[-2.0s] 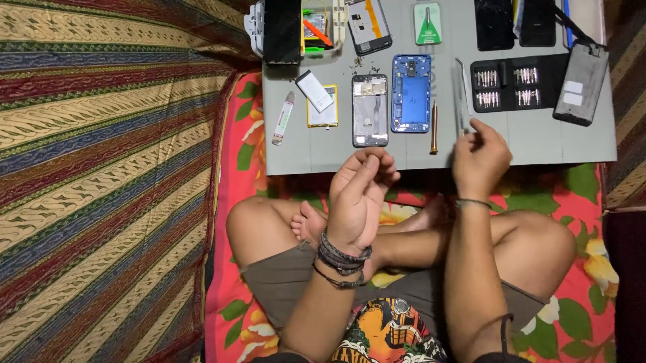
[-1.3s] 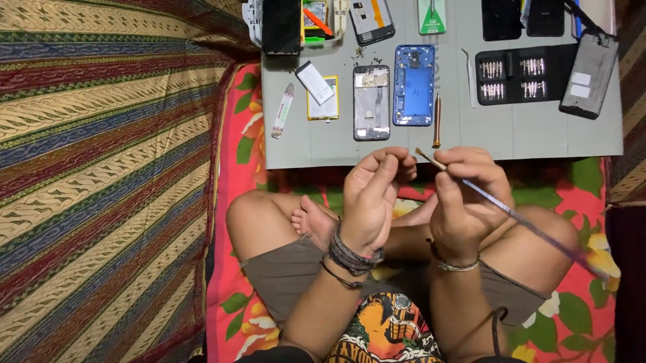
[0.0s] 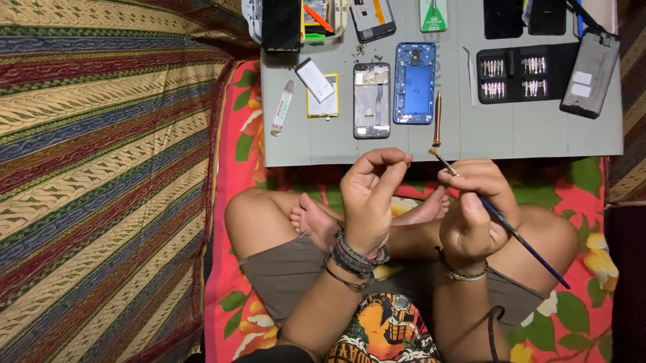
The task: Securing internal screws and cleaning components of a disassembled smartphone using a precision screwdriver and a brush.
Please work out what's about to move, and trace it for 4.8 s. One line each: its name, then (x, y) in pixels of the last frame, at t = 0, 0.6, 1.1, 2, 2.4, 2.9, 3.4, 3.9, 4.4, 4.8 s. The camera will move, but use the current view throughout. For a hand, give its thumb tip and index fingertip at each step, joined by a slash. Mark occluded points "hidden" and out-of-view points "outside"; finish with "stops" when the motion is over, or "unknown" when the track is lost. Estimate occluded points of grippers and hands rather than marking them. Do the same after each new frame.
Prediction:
thin blue-handled brush: (499, 218) (496, 216) (475, 235) (459, 224) (449, 219) (466, 112) (458, 86) (456, 96) stops
copper precision screwdriver with gold cap: (437, 120) (437, 120) (437, 120) (437, 120) (437, 120) (437, 120) (437, 120) (444, 111) (428, 138) (412, 158)
left hand: (403, 163)/(401, 155) (398, 167)/(407, 159) (389, 169)/(395, 158) (381, 159)/(390, 153) (385, 161)/(386, 164) (334, 138)/(340, 157) (340, 140)/(340, 143) (327, 139)/(342, 148) (336, 139)/(348, 145) (356, 141)/(367, 144)
right hand: (466, 195)/(451, 181) (444, 199)/(426, 190) (418, 197)/(400, 190) (424, 184)/(409, 182) (429, 172)/(414, 165) (463, 112)/(456, 116) (455, 107)/(466, 95) (448, 123)/(455, 107) (424, 155)/(432, 133) (442, 159)/(425, 150)

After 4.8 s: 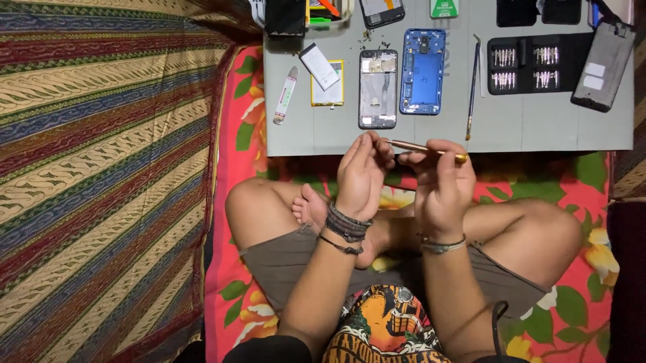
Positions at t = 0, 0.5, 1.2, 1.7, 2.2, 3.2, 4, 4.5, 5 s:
copper precision screwdriver with gold cap: (426, 150) (427, 167) (432, 168) (434, 163) (431, 156) (431, 126) (416, 121) (412, 122) (405, 120)
left hand: (363, 133)/(374, 137) (376, 140)/(389, 135) (384, 145)/(394, 138) (384, 144)/(391, 137) (390, 143)/(399, 133) (383, 131)/(379, 106) (384, 134)/(378, 110) stops
right hand: (452, 153)/(434, 144) (450, 181)/(434, 170) (453, 187)/(438, 176) (460, 183)/(445, 169) (459, 172)/(446, 156) (440, 126)/(430, 121) (430, 125)/(421, 120) (428, 124)/(419, 119) (419, 118)/(411, 117)

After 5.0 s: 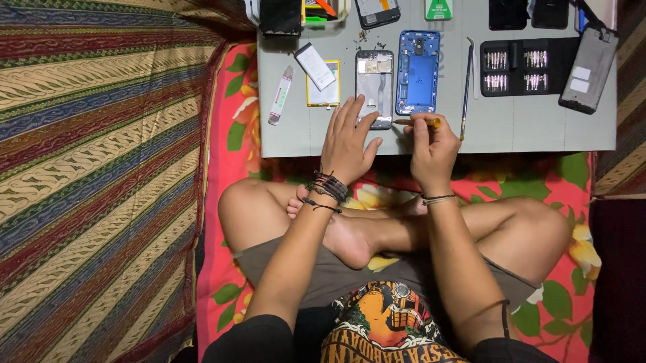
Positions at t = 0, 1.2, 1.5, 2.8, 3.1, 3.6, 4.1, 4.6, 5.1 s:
copper precision screwdriver with gold cap: (415, 122) (404, 104) (408, 109) (402, 107) (403, 109) (401, 108) (407, 107) (407, 107) (398, 116)
left hand: (381, 137)/(376, 113) (388, 121)/(392, 118) (394, 122)/(395, 121) (387, 123)/(393, 121) (389, 127)/(394, 118) (389, 123)/(394, 117) (389, 128)/(386, 113) stops
right hand: (420, 119)/(411, 118) (392, 106)/(406, 106) (396, 106)/(402, 108) (389, 109)/(401, 101) (396, 109)/(402, 113) (398, 110)/(402, 107) (403, 104)/(416, 103) (402, 106)/(413, 106) (408, 113)/(399, 99)

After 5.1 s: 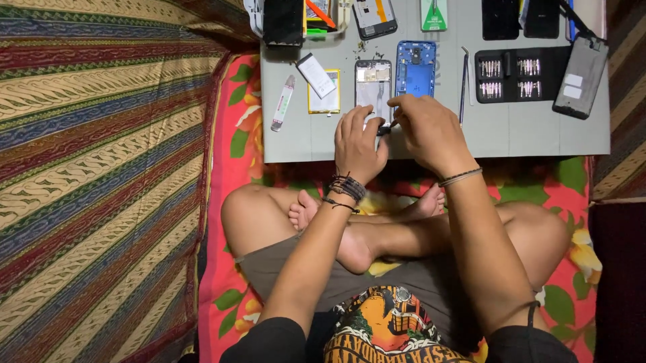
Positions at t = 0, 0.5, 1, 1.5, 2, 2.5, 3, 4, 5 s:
copper precision screwdriver with gold cap: (394, 122) (391, 123) (405, 123) (419, 123) (431, 123) (428, 129) (425, 129) (460, 128) (467, 105)
left hand: (384, 137)/(382, 122) (383, 137)/(381, 123) (384, 136)/(382, 124) (383, 137)/(381, 125) (382, 145)/(380, 122) (370, 165)/(368, 138) (369, 168)/(367, 140) (369, 167)/(367, 139) (425, 116)/(423, 98)
right hand: (404, 119)/(394, 106) (402, 119)/(397, 118) (397, 121)/(388, 111) (402, 120)/(387, 95) (434, 122)/(447, 105) (431, 128)/(443, 114) (427, 128)/(440, 115) (484, 134)/(493, 124) (465, 100)/(489, 97)

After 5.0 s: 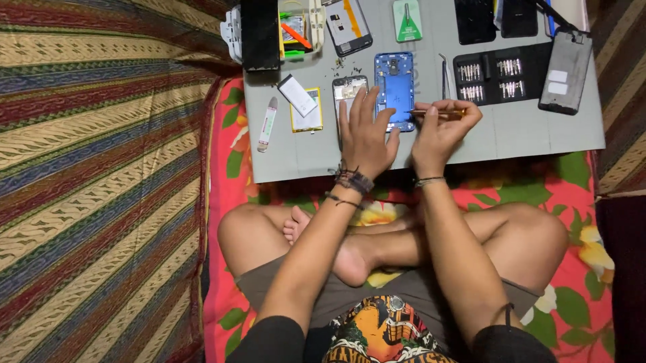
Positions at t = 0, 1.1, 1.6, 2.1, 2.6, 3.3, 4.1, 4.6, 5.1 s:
thin blue-handled brush: (444, 86) (444, 86) (444, 86) (444, 86) (444, 86) (444, 86) (444, 86) (444, 86) (444, 105)
copper precision screwdriver with gold cap: (437, 112) (424, 121) (427, 121) (424, 123) (389, 181) (399, 164) (424, 121) (417, 98) (410, 104)
left hand: (398, 126)/(393, 109) (394, 129)/(387, 122) (392, 128)/(387, 119) (394, 126)/(390, 126) (350, 194)/(348, 195) (332, 159)/(335, 157) (340, 171)/(341, 174) (355, 150)/(358, 155) (348, 152)/(357, 154)
right hand: (435, 107)/(457, 102) (425, 110)/(442, 107) (431, 111)/(449, 107) (428, 114)/(448, 111) (419, 171)/(413, 169) (415, 162)/(420, 159) (422, 118)/(444, 92) (415, 111)/(421, 83) (442, 130)/(448, 114)

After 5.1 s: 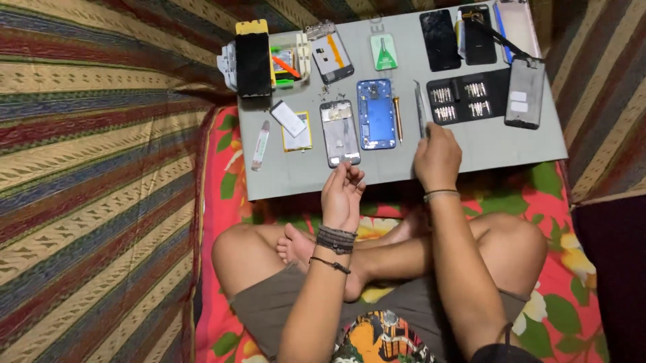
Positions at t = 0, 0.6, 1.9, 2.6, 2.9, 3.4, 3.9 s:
thin blue-handled brush: (422, 116) (426, 189) (407, 213) (387, 236) (382, 217) (383, 223) (376, 239)
left hand: (339, 164)/(348, 166) (343, 165)/(355, 161) (346, 181)/(353, 175) (343, 181)/(356, 179) (333, 178)/(355, 187) (335, 185)/(351, 195) (341, 183)/(358, 184)
right hand: (425, 141)/(429, 126) (413, 174)/(423, 175) (404, 193)/(410, 193) (372, 211)/(372, 210) (401, 193)/(394, 182) (387, 201)/(385, 189) (367, 211)/(371, 209)

